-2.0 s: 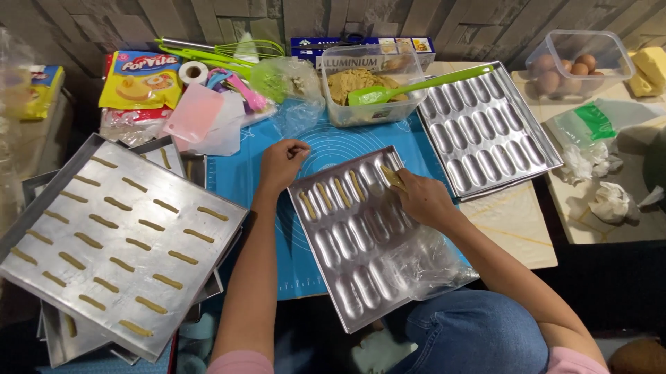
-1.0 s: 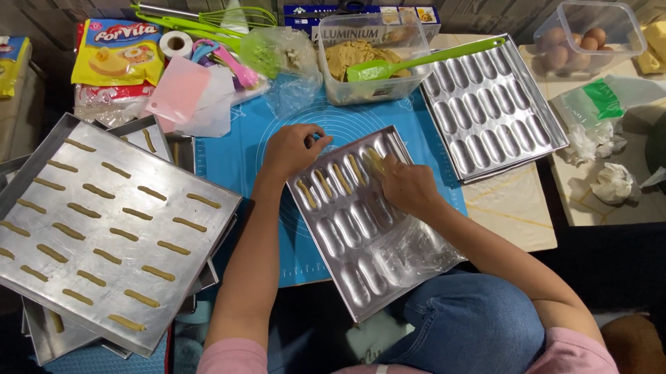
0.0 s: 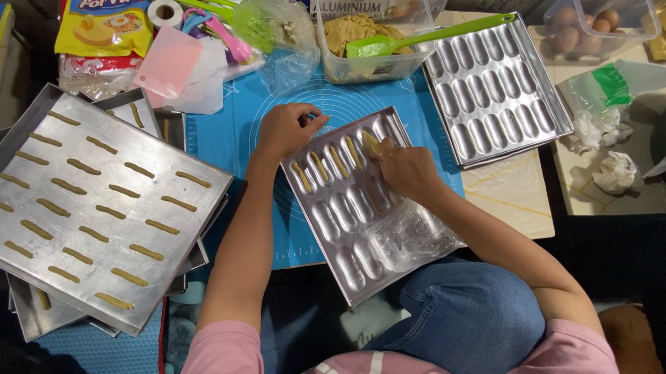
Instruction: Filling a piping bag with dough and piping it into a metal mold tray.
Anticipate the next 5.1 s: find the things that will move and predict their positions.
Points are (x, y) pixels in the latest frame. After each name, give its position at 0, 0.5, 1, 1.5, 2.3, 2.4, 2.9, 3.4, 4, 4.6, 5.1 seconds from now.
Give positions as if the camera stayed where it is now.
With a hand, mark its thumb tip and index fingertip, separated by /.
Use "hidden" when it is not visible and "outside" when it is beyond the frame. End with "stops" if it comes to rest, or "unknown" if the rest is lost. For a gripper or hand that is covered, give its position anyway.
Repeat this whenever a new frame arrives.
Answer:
clear piping bag with dough: (375, 149) (374, 149) (375, 150) (376, 154) (379, 160) (379, 161) (382, 164) (385, 165) (388, 167) (407, 146) (395, 138)
left hand: (325, 119)/(322, 120) (325, 118)/(321, 119) (325, 118)/(321, 119) (324, 119)/(320, 119) (324, 119)/(320, 119) (324, 119)/(320, 119) (324, 119)/(320, 119) (323, 119)/(320, 119) (323, 120)/(320, 120) (323, 120)/(323, 117) (336, 139)/(337, 126)
right hand: (382, 155)/(391, 156) (381, 157)/(391, 158) (382, 157)/(392, 160) (383, 161)/(393, 162) (394, 166)/(399, 170) (393, 166)/(399, 169) (399, 170)/(402, 174) (404, 175)/(404, 175) (410, 175)/(412, 181) (421, 159)/(415, 150) (403, 144)/(407, 144)

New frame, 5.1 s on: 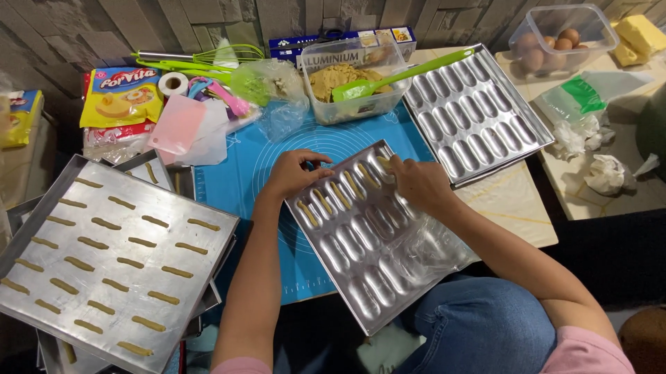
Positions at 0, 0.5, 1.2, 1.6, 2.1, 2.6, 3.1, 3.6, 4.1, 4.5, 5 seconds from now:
right hand: (395, 170)/(399, 170) (395, 171)/(401, 168) (395, 165)/(388, 164) (393, 163)/(386, 164) (390, 162)/(385, 163) (389, 164)/(386, 167) (389, 165)/(389, 170) (392, 168)/(392, 173) (396, 171)/(394, 177) (401, 173)/(396, 179) (405, 175)/(399, 181)

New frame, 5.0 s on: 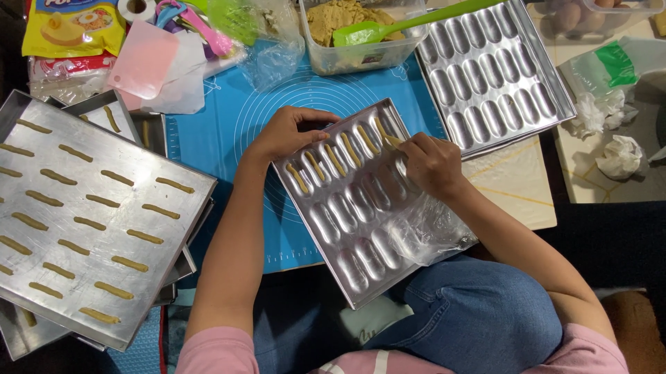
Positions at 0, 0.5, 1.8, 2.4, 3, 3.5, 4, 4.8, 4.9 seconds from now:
clear piping bag with dough: (395, 143) (399, 148) (421, 149) (422, 169) (410, 174) (415, 172) (424, 173) (427, 173) (413, 197)
metal mold tray with oval cavities: (366, 201) (365, 201) (368, 202) (368, 202) (368, 202) (368, 202) (372, 194) (376, 167) (376, 167)
left hand: (328, 139)/(338, 119) (328, 139)/(337, 118) (315, 111)/(322, 97) (290, 192)/(257, 147) unknown
right hand: (411, 142)/(403, 149) (412, 143)/(404, 153) (428, 150)/(418, 141) (408, 176)/(405, 141) (403, 193)/(397, 149) (408, 188)/(397, 161) (424, 177)/(409, 179) (433, 180)/(411, 171) (413, 204)/(405, 193)

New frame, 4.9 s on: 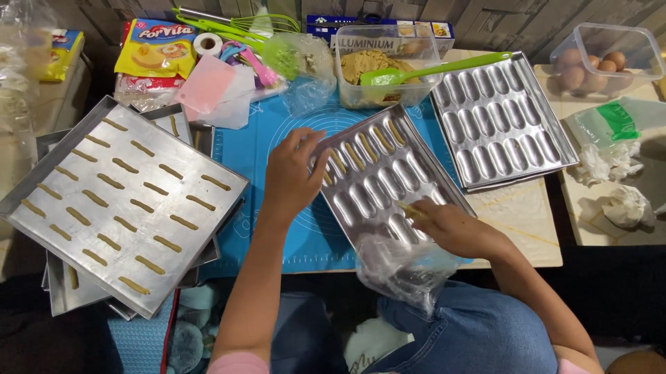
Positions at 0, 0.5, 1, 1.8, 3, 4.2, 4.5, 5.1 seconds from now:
clear piping bag with dough: (416, 215) (409, 182) (359, 208) (350, 208) (352, 211) (358, 219) (361, 222) (365, 227)
left hand: (328, 150)/(325, 135) (307, 124)/(315, 123) (321, 129)/(323, 131) stops
right hand: (415, 220)/(410, 212) (403, 197)/(405, 178) (356, 220)/(367, 214) (350, 219)/(365, 216) (352, 225)/(369, 221) (363, 232)/(379, 229) (364, 235)/(380, 232) (369, 239)/(379, 233)

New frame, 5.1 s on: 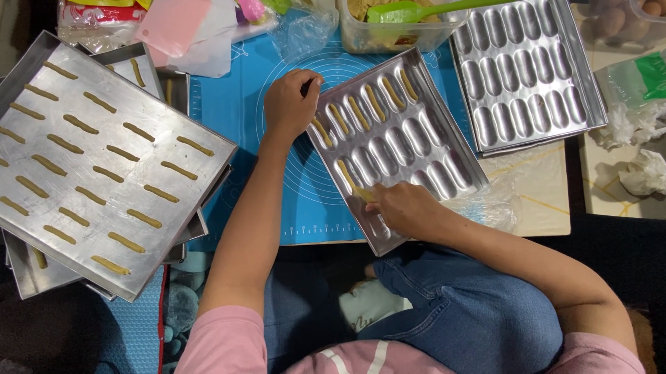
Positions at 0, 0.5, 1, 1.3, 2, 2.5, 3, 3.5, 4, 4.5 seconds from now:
clear piping bag with dough: (366, 195) (369, 197) (383, 168) (370, 165) (366, 166) (368, 168) (371, 173) (373, 177) (374, 181) (379, 184)
right hand: (370, 208)/(381, 202) (371, 212)/(384, 205) (388, 182)/(399, 183) (376, 178)/(388, 177) (374, 177)/(384, 179) (374, 179)/(385, 179) (383, 181)/(387, 183) (390, 184)/(391, 188) (387, 189)/(394, 191) (392, 193)/(397, 192)

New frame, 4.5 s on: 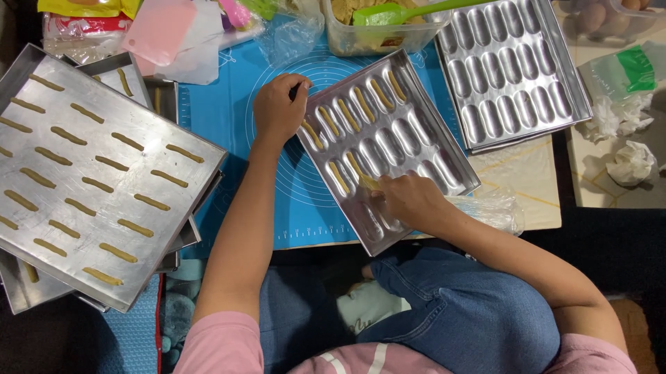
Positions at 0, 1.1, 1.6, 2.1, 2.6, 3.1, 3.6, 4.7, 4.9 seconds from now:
clear piping bag with dough: (371, 184) (382, 188) (389, 175) (391, 162) (378, 161) (376, 157) (374, 156) (377, 165) (378, 166)
left hand: (304, 82)/(312, 86) (315, 343)/(437, 320) unknown
right hand: (385, 192)/(390, 191) (392, 193)/(400, 196) (391, 183)/(402, 184) (397, 172)/(401, 171) (392, 172)/(393, 172) (392, 170)/(392, 168) (391, 167)/(389, 169) (393, 174)/(391, 176) (394, 173)/(390, 178)

